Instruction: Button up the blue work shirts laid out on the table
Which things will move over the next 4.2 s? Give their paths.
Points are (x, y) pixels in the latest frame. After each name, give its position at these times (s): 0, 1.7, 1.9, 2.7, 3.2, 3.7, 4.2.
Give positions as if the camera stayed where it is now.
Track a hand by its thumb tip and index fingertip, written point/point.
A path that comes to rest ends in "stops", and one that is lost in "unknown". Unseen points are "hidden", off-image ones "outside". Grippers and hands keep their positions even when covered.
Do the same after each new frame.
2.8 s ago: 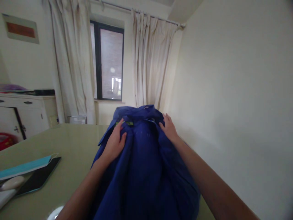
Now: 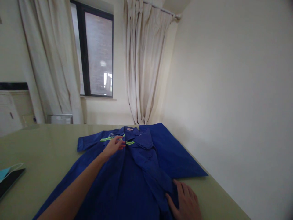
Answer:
blue work shirt with neon stripes: (126, 168) (126, 172) (127, 168) (125, 167) (126, 163) (126, 166) (120, 170)

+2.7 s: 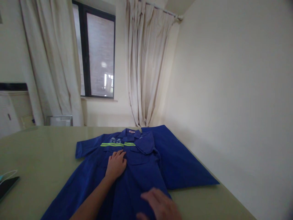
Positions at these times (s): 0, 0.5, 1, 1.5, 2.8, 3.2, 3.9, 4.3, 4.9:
blue work shirt with neon stripes: (128, 172) (128, 168) (129, 171) (123, 177) (126, 177) (124, 174) (128, 164) (127, 165) (128, 166)
left hand: (123, 158)/(126, 152) (124, 158)/(126, 152) (125, 157)/(130, 154) outside outside outside outside/(137, 196) (124, 193)/(125, 186) (126, 204)/(129, 204)
right hand: (138, 214)/(140, 198) (162, 139)/(164, 137) (160, 180)/(160, 182) (155, 174)/(156, 180) (163, 169)/(163, 166) (155, 141)/(157, 140) (134, 177)/(134, 174) (130, 198)/(129, 190) (137, 170)/(138, 181)

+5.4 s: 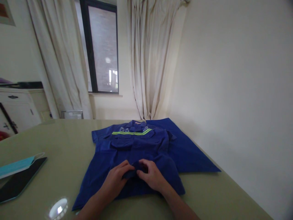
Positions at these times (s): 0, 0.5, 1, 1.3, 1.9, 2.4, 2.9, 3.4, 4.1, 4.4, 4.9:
left hand: (126, 175)/(136, 172) (128, 172)/(136, 172) (136, 176)/(139, 171) (135, 170)/(138, 168) (133, 170)/(137, 163) (133, 172)/(136, 172) (135, 174)/(136, 179) (137, 176)/(136, 175) (130, 177)/(137, 171) (134, 172)/(136, 172) (134, 171)/(137, 173)
right hand: (138, 172)/(136, 165) (138, 165)/(142, 165) (138, 168)/(139, 167) (139, 168)/(140, 167) (137, 172)/(137, 171) (135, 172)/(136, 171) (137, 170)/(137, 169) (139, 172)/(137, 174) (138, 176)/(137, 171) (144, 166)/(142, 166) (143, 160)/(144, 162)

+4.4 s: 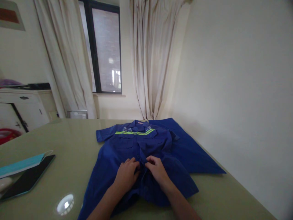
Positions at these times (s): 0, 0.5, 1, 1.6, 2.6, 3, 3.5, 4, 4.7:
left hand: (136, 171)/(138, 170) (137, 169)/(140, 171) (139, 168)/(142, 169) (139, 169)/(142, 169) (137, 171)/(142, 170) (139, 171)/(143, 169) (136, 171)/(146, 165) (134, 166)/(140, 166) (136, 170)/(142, 167)
right hand: (146, 164)/(144, 165) (146, 159)/(147, 161) (147, 162)/(145, 163) (146, 168)/(142, 167) (145, 168)/(144, 169) (146, 171)/(141, 169) (144, 169)/(141, 159) (141, 164)/(141, 161) (143, 170)/(139, 167)

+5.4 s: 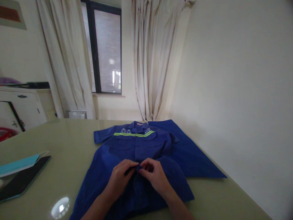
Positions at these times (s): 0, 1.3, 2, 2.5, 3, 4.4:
right hand: (139, 170)/(140, 167) (139, 165)/(138, 172) (143, 166)/(140, 165) (139, 168)/(139, 166) stops

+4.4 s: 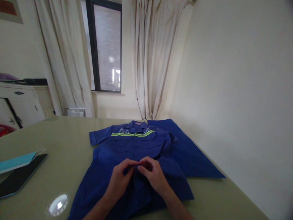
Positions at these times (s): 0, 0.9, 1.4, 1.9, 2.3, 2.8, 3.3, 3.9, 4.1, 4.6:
left hand: (135, 166)/(138, 164) (139, 173)/(141, 174) (139, 174)/(141, 173) (136, 173)/(136, 174) (139, 170)/(139, 176) (139, 172)/(137, 178) (130, 168)/(131, 158) (119, 172)/(124, 164) (132, 159)/(133, 162) (134, 165)/(136, 167)
right hand: (137, 167)/(138, 166) (142, 164)/(145, 168) (140, 170)/(140, 174) (142, 176)/(141, 176) (139, 177)/(140, 180) (147, 175)/(143, 176) (164, 206)/(167, 213) (139, 163)/(136, 163) (142, 157)/(140, 158) (138, 162)/(138, 159)

